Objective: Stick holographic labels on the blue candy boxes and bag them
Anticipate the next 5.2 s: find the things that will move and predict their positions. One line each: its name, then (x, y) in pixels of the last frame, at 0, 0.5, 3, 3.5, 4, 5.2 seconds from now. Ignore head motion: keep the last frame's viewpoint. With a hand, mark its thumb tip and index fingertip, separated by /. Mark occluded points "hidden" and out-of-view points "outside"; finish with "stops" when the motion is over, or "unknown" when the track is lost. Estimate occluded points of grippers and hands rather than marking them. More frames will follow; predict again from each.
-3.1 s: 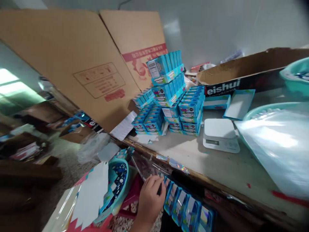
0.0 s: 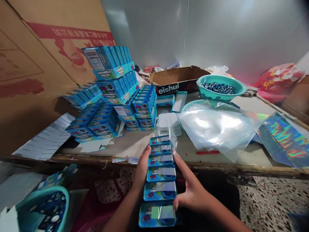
tray of blue candy boxes: (160, 180) (168, 155) (169, 151) (167, 150) (168, 149) (166, 143)
clear plastic bag: (162, 151) (169, 134) (169, 141) (168, 142) (168, 144) (166, 149)
left hand: (153, 144)/(159, 143) (155, 126)/(163, 125) unknown
right hand: (175, 213)/(174, 154) (180, 175)/(177, 136) (172, 180)/(175, 154) (173, 178)/(176, 154) (175, 179)/(180, 154) (173, 149)/(170, 141)

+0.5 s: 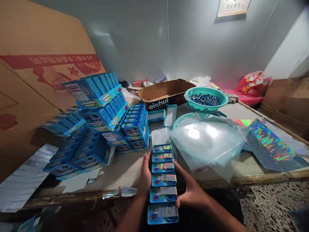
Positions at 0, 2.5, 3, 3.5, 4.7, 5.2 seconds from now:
tray of blue candy boxes: (163, 184) (165, 175) (163, 173) (164, 172) (161, 168) (160, 152)
clear plastic bag: (163, 158) (164, 163) (163, 164) (163, 166) (161, 175) (162, 153)
right hand: (178, 210)/(171, 159) (171, 210)/(171, 179) (172, 207)/(172, 178) (174, 208)/(176, 178) (168, 178)/(165, 163) outside/(167, 168)

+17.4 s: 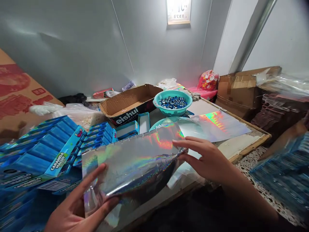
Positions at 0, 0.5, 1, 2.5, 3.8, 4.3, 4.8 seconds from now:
holographic label sheet: (135, 169) (136, 162) (131, 156) hidden (183, 138) stops
small holographic label: hidden hidden hidden (147, 163) (131, 187) (131, 191) (129, 194)
right hand: (180, 153)/(171, 145) (183, 152)/(175, 142) (172, 147)/(165, 149) (148, 165)/(142, 169) (129, 198)/(122, 187) (132, 191)/(129, 195) (129, 190)/(134, 187)

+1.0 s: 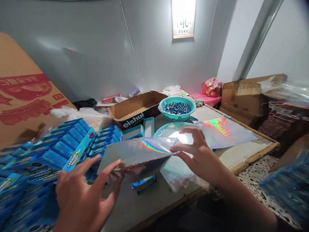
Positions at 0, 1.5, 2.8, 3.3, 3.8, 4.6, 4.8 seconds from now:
holographic label sheet: (138, 158) hidden (189, 142) stops
small holographic label: hidden (154, 163) (139, 185) (138, 190) (136, 192) (135, 180) (134, 182)
left hand: (121, 177)/(121, 165) (152, 175)/(159, 172) (112, 191)/(132, 184) (128, 185)/(128, 176) (137, 197)/(142, 199) (130, 179)/(131, 187) (132, 180)/(132, 191)
right hand: (178, 149)/(171, 151) (156, 164)/(149, 168) (137, 195)/(130, 184) (139, 190)/(137, 193) (137, 187)/(142, 186) (143, 175)/(142, 178) (145, 177)/(142, 180)

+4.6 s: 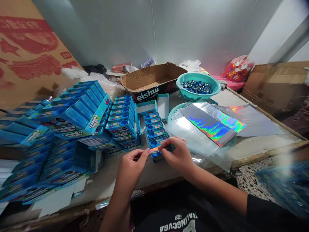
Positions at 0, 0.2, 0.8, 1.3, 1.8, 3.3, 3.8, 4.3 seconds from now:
tray of blue candy boxes: (156, 133) (156, 133) (156, 133) (156, 133) (156, 133) (158, 136) (151, 151) (153, 160)
small holographic label: (154, 150) (154, 152) (150, 158) (152, 158) (153, 154) (158, 149) (146, 166) (150, 184)
left hand: (150, 149)/(150, 156) (153, 150)/(151, 159) (147, 155)/(147, 161) (147, 154)/(147, 164) (152, 151)/(150, 159) (164, 158)/(153, 146) (157, 176)/(152, 170) (160, 184)/(154, 174)
right hand: (162, 148)/(161, 150) (163, 149)/(161, 152) (166, 145)/(161, 144) (157, 155)/(161, 161) (158, 148)/(163, 151) unknown

